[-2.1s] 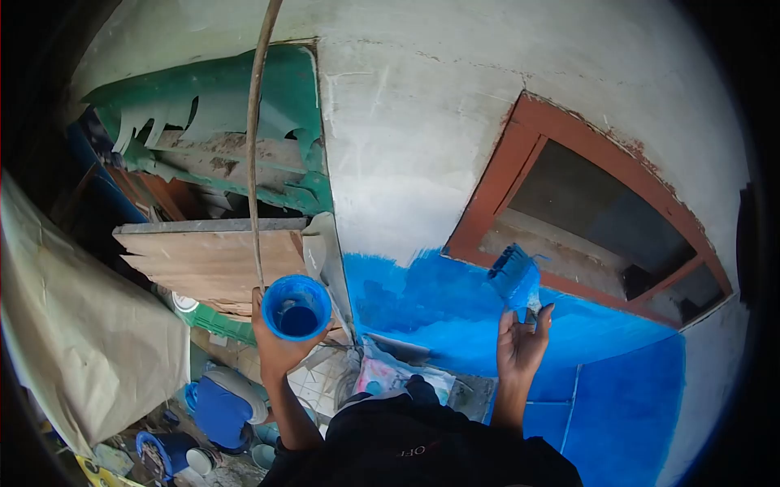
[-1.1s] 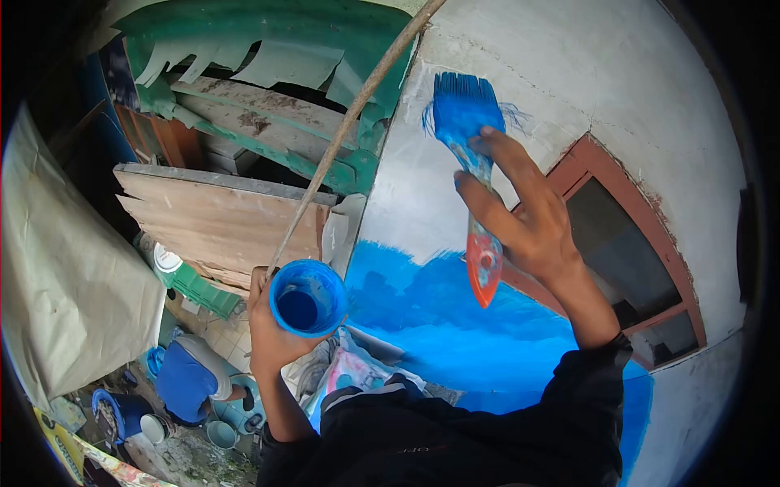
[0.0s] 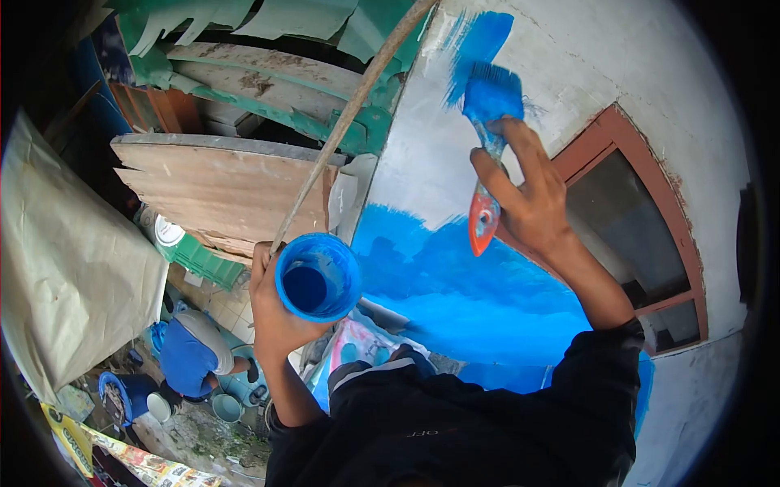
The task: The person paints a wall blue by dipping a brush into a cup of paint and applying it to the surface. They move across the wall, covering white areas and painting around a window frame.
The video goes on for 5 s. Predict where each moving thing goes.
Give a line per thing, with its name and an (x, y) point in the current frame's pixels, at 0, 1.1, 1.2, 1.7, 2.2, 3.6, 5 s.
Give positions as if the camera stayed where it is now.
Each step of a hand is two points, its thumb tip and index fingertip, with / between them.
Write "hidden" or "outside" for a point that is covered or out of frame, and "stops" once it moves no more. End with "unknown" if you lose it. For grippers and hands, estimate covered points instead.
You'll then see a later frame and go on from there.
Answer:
blue plastic paint cup: (317, 279) (331, 273) (330, 274) (332, 276) (331, 281) (335, 264) (405, 280)
paintbrush with orange handle: (491, 146) (484, 227) (491, 230) (486, 211) (493, 211) (442, 236) (444, 276)
left hand: (347, 301)/(311, 259) (355, 297)/(315, 244) (353, 296)/(313, 243) (354, 298)/(319, 246) (355, 308)/(321, 250) (355, 283)/(329, 245) (409, 301)/(396, 250)
right hand: (490, 174)/(476, 155) (486, 248)/(477, 239) (492, 253)/(487, 236) (487, 231)/(477, 226) (496, 232)/(491, 213) (447, 246)/(442, 233) (435, 289)/(437, 274)

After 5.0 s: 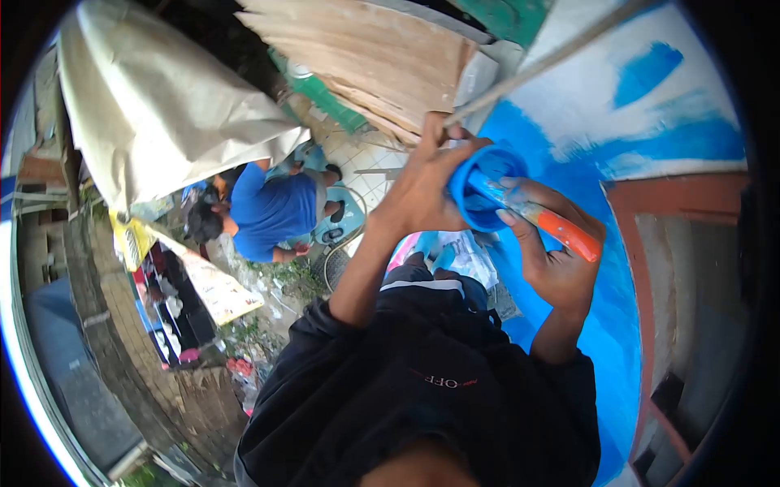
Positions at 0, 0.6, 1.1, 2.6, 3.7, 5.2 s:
blue plastic paint cup: (487, 187) (501, 210) (519, 220) (485, 188) (376, 166) (366, 176)
paintbrush with orange handle: (524, 207) (547, 217) (557, 227) (573, 219) (630, 146) (571, 32)
left hand: (481, 213)/(493, 149) (491, 247)/(492, 173) (509, 239)/(524, 183) (483, 222)/(489, 160) (400, 209)/(379, 141) (389, 214)/(369, 151)
right hand: (508, 215)/(518, 199) (522, 223)/(528, 206) (534, 231)/(542, 224) (589, 247)/(595, 264) (615, 147)/(623, 129) (605, 41)/(559, 3)

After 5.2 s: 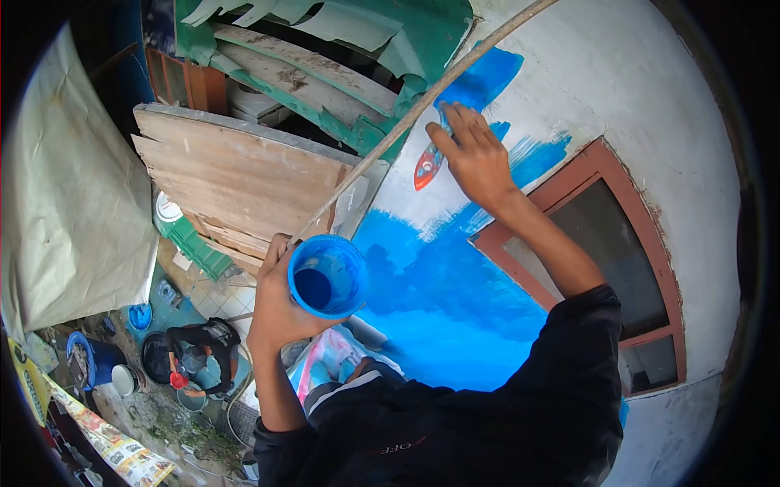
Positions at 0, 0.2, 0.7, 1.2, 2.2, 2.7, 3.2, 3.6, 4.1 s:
blue plastic paint cup: (328, 276) (326, 277) (323, 270) (323, 276) (319, 261) (293, 240) (304, 239) (311, 245) (327, 262)
paintbrush with orange handle: (440, 144) (463, 111) (456, 104) (436, 145) (422, 214) (492, 201) (446, 261) (437, 303) (423, 300)
left hand: (351, 302)/(328, 255) (352, 305)/(326, 257) (350, 298)/(326, 251) (346, 301)/(320, 255) (343, 285)/(316, 234) (321, 267)/(290, 226) (333, 264)/(304, 222) (340, 268)/(315, 232) (352, 280)/(332, 249)
right hand: (460, 141)/(434, 127) (481, 119)/(451, 93) (469, 109)/(453, 89) (452, 146)/(428, 130) (426, 231)/(414, 223) (479, 219)/(485, 204) (470, 260)/(458, 262) (459, 311)/(440, 306) (445, 310)/(436, 309)

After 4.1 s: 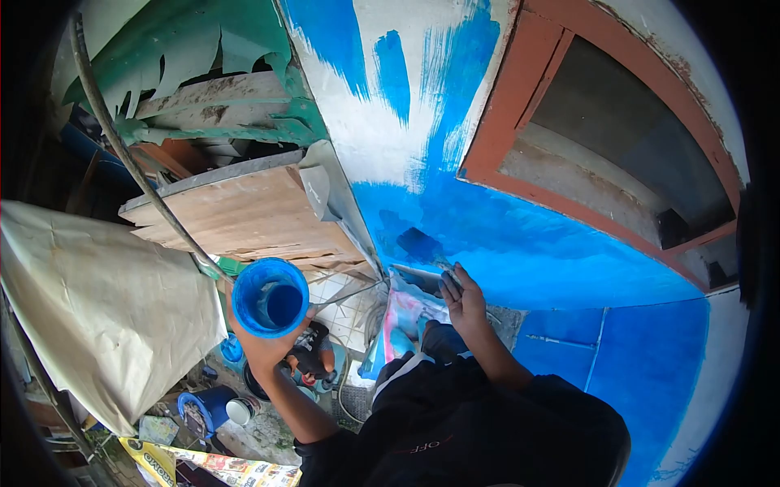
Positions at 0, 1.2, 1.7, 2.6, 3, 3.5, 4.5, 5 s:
blue plastic paint cup: (271, 298) (275, 299) (271, 308) (260, 325) (267, 318) (267, 337) (279, 328) (274, 334)
paintbrush with orange handle: (436, 261) (422, 267) (404, 218) (411, 243) (416, 167) (418, 224) (422, 184) (405, 224)
left hand: (304, 304)/(273, 282) (308, 308)/(277, 283) (309, 317)/(261, 288) (298, 333)/(260, 307) (308, 330)/(260, 300) (305, 345)/(267, 319) (317, 334)/(280, 308) (313, 341)/(270, 313)
right hand: (461, 266)/(456, 264) (418, 278)/(415, 284) (396, 224)/(389, 235) (409, 254)/(404, 266) (408, 185)/(399, 199) (411, 226)/(403, 242) (419, 206)/(404, 224) (399, 224)/(390, 237)

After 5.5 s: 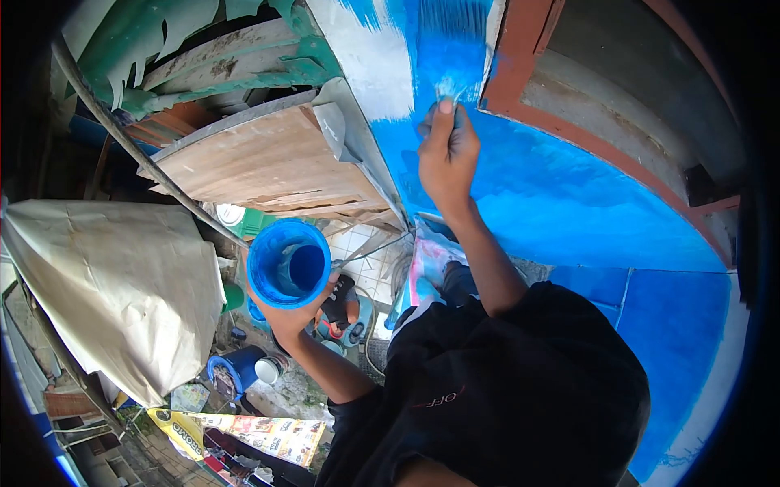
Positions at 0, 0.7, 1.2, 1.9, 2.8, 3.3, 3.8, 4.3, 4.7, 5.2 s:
blue plastic paint cup: (289, 264) (297, 261) (310, 256) (316, 257) (312, 260) (316, 254) (319, 255) (317, 254) (310, 254) (317, 253)
paintbrush with orange handle: (448, 80) (487, 74) (469, 175) (458, 164) (504, 87) (483, 140) (482, 132) (472, 158) (481, 146) (481, 163)
left hand: (328, 273)/(283, 243) (335, 266)/(293, 238) (348, 269)/(289, 232) (354, 278)/(300, 238) (348, 276)/(306, 246) (348, 270)/(304, 239) (352, 269)/(309, 236) stops
right hand: (442, 101)/(429, 129) (479, 103)/(462, 117) (466, 197)/(470, 196) (469, 179)/(469, 184) (493, 126)/(492, 109) (491, 172)/(495, 151) (486, 158)/(494, 135) (477, 175)/(482, 157) (481, 172)/(486, 153) (481, 183)/(488, 166)

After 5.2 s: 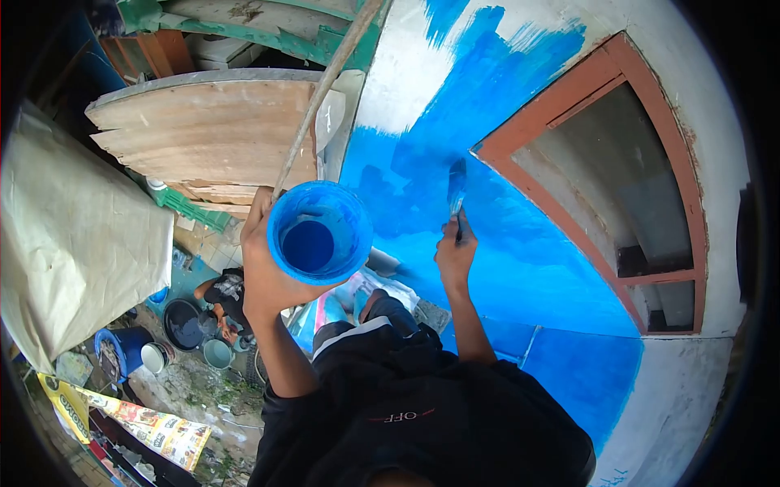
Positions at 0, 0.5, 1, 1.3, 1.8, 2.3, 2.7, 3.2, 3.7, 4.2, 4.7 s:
blue plastic paint cup: (319, 233) (317, 234) (305, 238) (310, 236) (303, 245) (278, 242) (276, 250) (268, 251) (270, 240) (264, 243) (274, 236)
paintbrush with orange handle: (457, 198) (461, 184) (516, 190) (499, 170) (515, 147) (412, 175) (554, 38) (427, 95) (384, 133) outside (391, 170)
left hand: (352, 257)/(319, 214) (356, 263)/(319, 219) (344, 265)/(303, 223) (348, 266)/(307, 218) (332, 271)/(298, 222) (308, 271)/(262, 222) (299, 278)/(256, 216) (293, 277)/(246, 219) (297, 268)/(251, 214) (286, 268)/(240, 208) (299, 266)/(250, 216)
right hand: (453, 215)/(460, 202) (471, 212)/(472, 189) (485, 253)/(507, 206) (488, 178)/(496, 167) (512, 144)/(522, 131) (408, 171)/(408, 156) (520, 29)/(524, 6) (422, 98)/(423, 90) (387, 156)/(371, 143) (473, 18)/(464, 2) (385, 173)/(383, 171)

